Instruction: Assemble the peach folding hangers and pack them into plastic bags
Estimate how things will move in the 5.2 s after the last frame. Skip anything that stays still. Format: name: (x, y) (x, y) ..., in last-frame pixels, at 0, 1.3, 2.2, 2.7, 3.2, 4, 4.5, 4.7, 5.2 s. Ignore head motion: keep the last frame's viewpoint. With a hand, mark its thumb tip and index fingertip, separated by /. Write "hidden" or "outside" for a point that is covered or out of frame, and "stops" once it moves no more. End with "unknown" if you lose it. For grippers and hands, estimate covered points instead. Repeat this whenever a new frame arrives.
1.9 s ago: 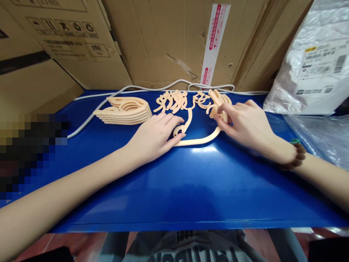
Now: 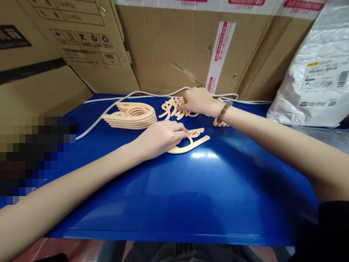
peach folding hanger: (184, 143) (191, 146) (191, 143) (195, 145) (186, 155) (191, 151) (196, 155) (195, 155) (168, 117)
small peach hanger clip: (179, 104) (218, 128) (217, 144) (220, 152) (219, 175) (210, 152) (205, 139) (187, 143) hidden
left hand: (183, 136)/(188, 137) (197, 154)/(196, 154) (194, 152)/(194, 152) (195, 155)/(193, 158) (191, 146)/(194, 135) (190, 146)/(196, 141) (184, 153)/(203, 141) (191, 166)/(201, 131) (164, 131)/(171, 94)
right hand: (179, 106)/(187, 104) (221, 132)/(218, 132) (212, 147)/(204, 143) (212, 154)/(221, 152) (211, 187)/(208, 161) (217, 158)/(198, 155) (205, 163)/(201, 142) (205, 180)/(193, 144) (217, 144)/(213, 129)

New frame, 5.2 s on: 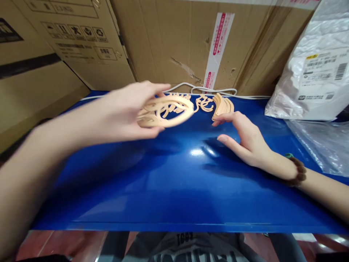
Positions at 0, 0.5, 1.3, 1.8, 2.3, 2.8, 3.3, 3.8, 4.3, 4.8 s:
peach folding hanger: (166, 111) (131, 101) (134, 150) (132, 153) (127, 105) stops
left hand: (163, 126)/(170, 88) (124, 108)/(129, 93) unknown
right hand: (216, 137)/(212, 123) (206, 150)/(203, 141) (206, 150)/(202, 145) (207, 150)/(202, 147) (206, 151)/(201, 147) (206, 151)/(201, 147) (206, 151)/(201, 147) (206, 151)/(201, 147) (213, 136)/(210, 131) (229, 117)/(228, 119)

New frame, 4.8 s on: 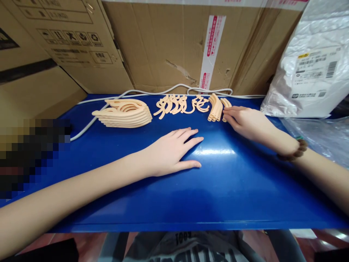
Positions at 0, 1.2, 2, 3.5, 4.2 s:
curved peach hanger arm: (225, 107) (188, 146) (186, 135) (184, 136) (180, 135)
curved peach hanger arm: (229, 106) (224, 144) (214, 133) (215, 151) (215, 151)
peach hanger hook: (203, 106) (203, 106) (203, 106) (201, 102) (201, 123)
left hand: (202, 166)/(202, 138) (197, 151)/(190, 143) (184, 137)/(186, 138) (189, 141)/(191, 130) (188, 139)/(186, 130)
right hand: (225, 117)/(224, 118) (216, 134)/(232, 139) (213, 131)/(218, 134) (202, 94)/(202, 95) (200, 129)/(203, 128)

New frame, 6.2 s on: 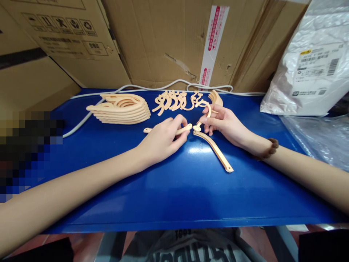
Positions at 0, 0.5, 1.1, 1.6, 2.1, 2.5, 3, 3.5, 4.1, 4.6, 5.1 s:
curved peach hanger arm: (170, 132) (170, 130) (171, 128) (169, 129) (169, 129) (169, 130) (168, 130) (169, 130) (168, 140) stops
curved peach hanger arm: (216, 148) (216, 148) (216, 148) (216, 148) (216, 148) (216, 148) (216, 148) (216, 148) (216, 149) (211, 136) (216, 131)
peach hanger hook: (206, 113) (207, 111) (206, 113) (205, 114) (205, 115) (206, 114) (207, 114) (206, 115) (190, 111) (191, 114) (192, 114)
left hand: (188, 131)/(186, 130) (189, 132)/(187, 137) (192, 134)/(194, 132) (193, 136)/(193, 134) (191, 136)/(192, 134) (192, 136)/(192, 136) (191, 136)/(189, 136) (192, 136)/(190, 137) (192, 125)/(186, 129) (193, 127)/(188, 129) (191, 127)/(191, 131)
right hand: (199, 121)/(204, 113) (201, 120)/(203, 110) (201, 122)/(200, 111) (200, 123)/(198, 111) (199, 123)/(199, 112) (198, 123)/(198, 109) (198, 123)/(200, 106) (196, 125)/(197, 107) (204, 136)/(205, 130) (205, 131)/(200, 132) (195, 137)/(200, 139)

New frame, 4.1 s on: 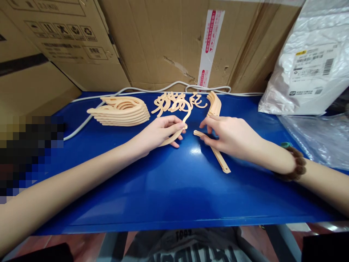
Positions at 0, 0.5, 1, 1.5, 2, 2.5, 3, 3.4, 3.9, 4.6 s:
curved peach hanger arm: (167, 141) (168, 143) (168, 144) (167, 144) (169, 145) (170, 144) (172, 144) (173, 146) (161, 141) (160, 139)
curved peach hanger arm: (214, 149) (210, 136) (213, 132) (213, 132) (213, 132) (214, 133) (215, 134) (215, 134) (215, 134) (198, 117)
peach hanger hook: (188, 112) (189, 115) (190, 115) (192, 120) (194, 118) (195, 115) (197, 117) (196, 119) (195, 123) (190, 120)
left hand: (190, 126)/(185, 130) (191, 128)/(187, 130) (189, 128)/(189, 131) (190, 131)/(192, 135) (190, 133)/(190, 137) (190, 132)/(190, 136) (190, 135)/(192, 138) (190, 135)/(194, 140) (189, 140)/(183, 142) (189, 141)/(179, 141)
right hand: (202, 136)/(204, 130) (204, 132)/(198, 133) (194, 138)/(198, 139) (193, 141)/(195, 138) (193, 144)/(196, 140) (193, 143)/(198, 142) (194, 143)/(201, 144) (194, 144)/(199, 144) (195, 143)/(199, 143) (197, 134)/(192, 125)

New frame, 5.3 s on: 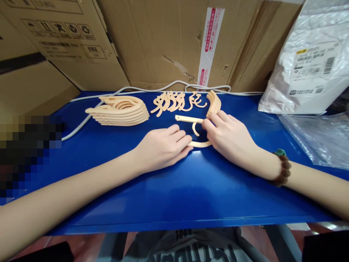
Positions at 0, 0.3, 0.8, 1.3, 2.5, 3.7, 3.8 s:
curved peach hanger arm: (192, 144) (201, 141) (197, 141) (197, 147) (200, 139) (199, 142) (198, 142)
curved peach hanger arm: (195, 120) (200, 130) (197, 131) (204, 120) (210, 116) (207, 115) (207, 115)
peach hanger hook: (195, 130) (204, 135) (203, 131) (202, 127) (207, 122) (204, 123) (203, 123)
small peach hanger clip: hidden hidden hidden (173, 96) (176, 129) (179, 142) (179, 142)
left hand: (192, 145)/(184, 144) (189, 139)/(181, 134) (176, 93)/(168, 91) (175, 98)/(171, 90) (180, 130)/(177, 131) (182, 146)/(172, 143) (183, 145)/(172, 143)
right hand: (209, 128)/(205, 129) (214, 130)/(213, 133) (192, 143)/(199, 141) (190, 149)/(195, 147) (194, 141)/(196, 136) (193, 146)/(192, 139) (193, 145)/(192, 139)

